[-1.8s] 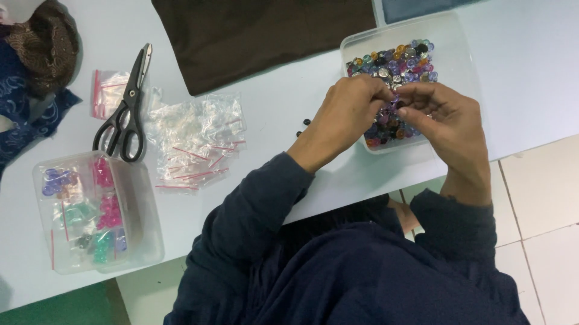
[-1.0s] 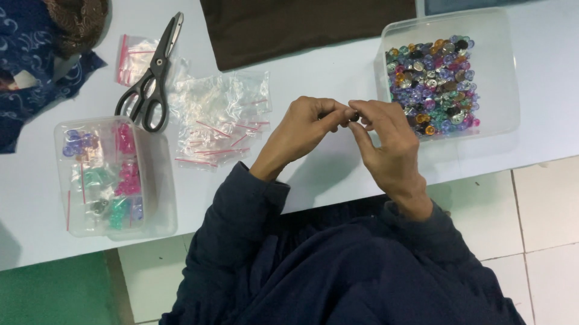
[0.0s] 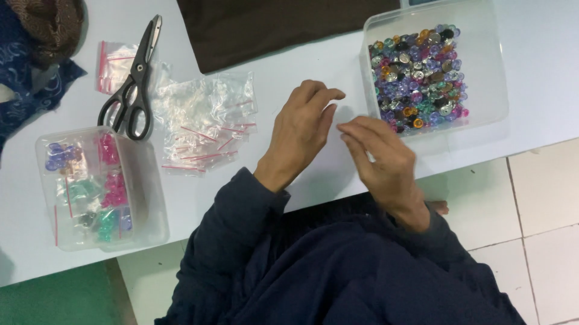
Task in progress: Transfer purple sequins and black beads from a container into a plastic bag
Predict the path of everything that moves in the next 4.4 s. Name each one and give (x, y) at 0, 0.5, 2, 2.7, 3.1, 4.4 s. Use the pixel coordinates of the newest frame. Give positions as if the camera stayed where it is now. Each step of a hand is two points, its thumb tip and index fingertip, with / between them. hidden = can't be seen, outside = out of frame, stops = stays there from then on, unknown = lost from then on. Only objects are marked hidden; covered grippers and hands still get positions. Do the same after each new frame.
left hand: (331, 107)/(340, 94) (399, 101)/(399, 102) (318, 117)/(316, 95) (335, 100)/(334, 82) (397, 68)/(402, 76) (337, 107)/(334, 97)
right hand: (342, 134)/(339, 124) (413, 107)/(416, 96) (330, 107)/(327, 104) (348, 125)/(339, 111) (422, 74)/(417, 67) (342, 101)/(339, 91)

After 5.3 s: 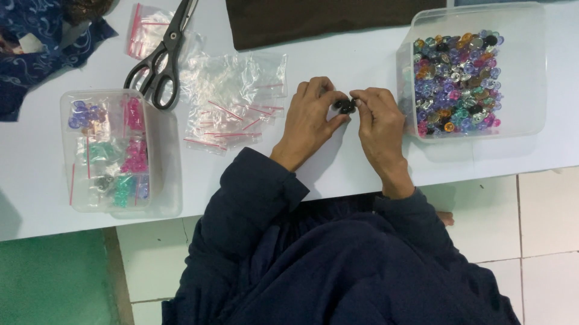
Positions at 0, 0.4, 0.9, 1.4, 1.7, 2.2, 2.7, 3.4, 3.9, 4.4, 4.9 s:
black bead: (353, 103) (372, 107) stops
black bead: hidden hidden hidden hidden (494, 111) (434, 123) (364, 111) (360, 118) (360, 118) (360, 118) hidden
left hand: (343, 116)/(342, 98) (361, 109)/(365, 88) (473, 120)/(477, 114) (462, 110)/(470, 108) (501, 110)/(490, 116) (442, 120)/(436, 131) (358, 105)/(358, 89) (363, 93)/(367, 84) (483, 115)/(491, 108) (458, 112)/(475, 108) (450, 119)/(462, 102)
right hand: (362, 98)/(352, 93) (380, 129)/(368, 115) (490, 119)/(495, 109) (493, 110)/(495, 103) (508, 112)/(511, 103) (437, 125)/(447, 112) (366, 112)/(371, 104) (375, 127)/(378, 113) (500, 117)/(504, 107) (495, 115)/(497, 111) (467, 115)/(465, 118)

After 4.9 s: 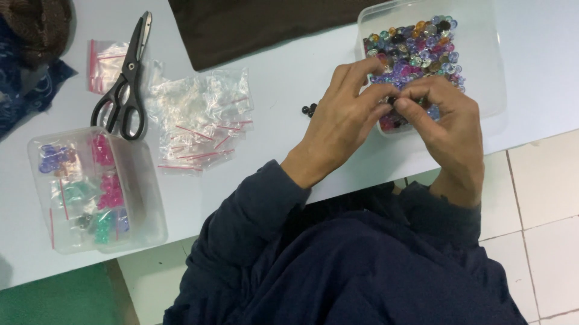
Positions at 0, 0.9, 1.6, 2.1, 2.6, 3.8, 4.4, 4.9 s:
black bead: (394, 100) (311, 121) (313, 125) (313, 125) (313, 125) hidden hidden hidden
left hand: (388, 106)/(392, 89) (295, 124)/(297, 112) (421, 70)/(431, 55) (403, 70)/(409, 68) (395, 84)/(398, 90) (316, 120)/(316, 114) (305, 119)/(304, 96) (373, 82)/(379, 67)
right hand: (399, 101)/(399, 104) (311, 126)/(308, 110) (457, 55)/(447, 40) (446, 50)/(430, 44) (429, 96)/(432, 101) (322, 122)/(316, 112) (320, 113)/(311, 106) (414, 94)/(406, 85)

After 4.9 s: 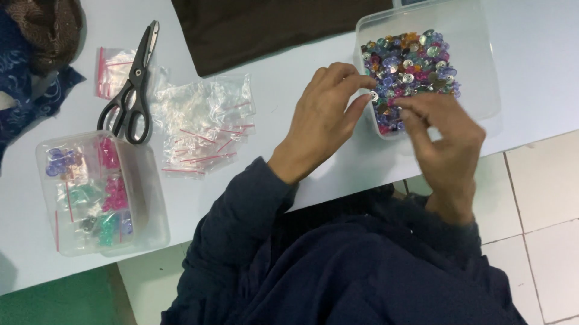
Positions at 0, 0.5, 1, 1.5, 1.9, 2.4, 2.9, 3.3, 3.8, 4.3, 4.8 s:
black bead: hidden hidden hidden (372, 97) (322, 127) (306, 127) hidden hidden hidden hidden hidden
left hand: (367, 98)/(372, 84) (393, 65)/(406, 60) (406, 49)/(416, 55) (369, 99)/(368, 99) (318, 130)/(322, 123) (311, 130)/(312, 118) (388, 91)/(391, 79) (387, 74)/(389, 77) (374, 70)/(388, 63) (392, 54)/(401, 46) (409, 92)/(411, 102)
right hand: (405, 109)/(398, 101) (425, 59)/(416, 52) (425, 55)/(420, 56) (371, 101)/(375, 92) (328, 128)/(322, 123) (322, 126)/(316, 122) (403, 92)/(402, 84) (417, 79)/(416, 76) (420, 72)/(414, 60) (419, 69)/(407, 36) (448, 86)/(415, 77)

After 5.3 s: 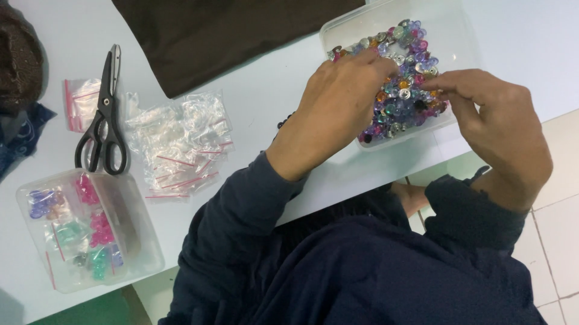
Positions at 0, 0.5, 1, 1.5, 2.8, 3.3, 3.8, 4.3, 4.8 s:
black bead: (420, 106) (419, 108) (353, 115) (284, 130) hidden hidden hidden hidden hidden
left hand: (356, 93)/(390, 76) (385, 109)/(400, 101) (351, 115)/(352, 111) (276, 134)/(272, 118) (285, 132)/(280, 112) (280, 126)/(276, 111) (280, 125)/(274, 112) (279, 127)/(275, 113) (273, 139)/(269, 111)
right hand: (459, 93)/(427, 83) (428, 109)/(417, 97) (349, 123)/(356, 111) (288, 131)/(286, 125) (289, 130)/(285, 107) stops

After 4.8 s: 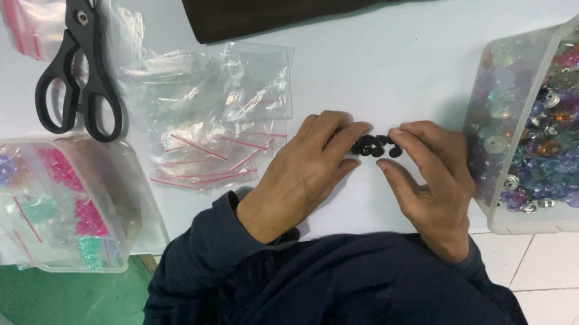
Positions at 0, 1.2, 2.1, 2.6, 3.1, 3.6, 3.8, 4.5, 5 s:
cluster of black beads: (375, 146) (374, 145) (358, 163) stops
small clear zip bag: hidden hidden (194, 156) (189, 156) (298, 229) (322, 220) (325, 220) (326, 248) (313, 217)
left hand: (351, 160)/(367, 125) (354, 161)/(372, 130) (187, 168)/(174, 149) (177, 166)/(161, 149) (296, 216)/(293, 212) (316, 210)/(311, 211) (325, 216)/(319, 211) (346, 266)/(345, 215) (329, 215)/(315, 179)
right hand: (382, 154)/(395, 132) (377, 145)/(387, 126) (222, 139)/(213, 117) (208, 121)/(215, 112) (321, 219)/(309, 212) (332, 216)/(329, 217) (333, 218)/(331, 221) (350, 247)/(347, 250) (372, 180)/(366, 174)

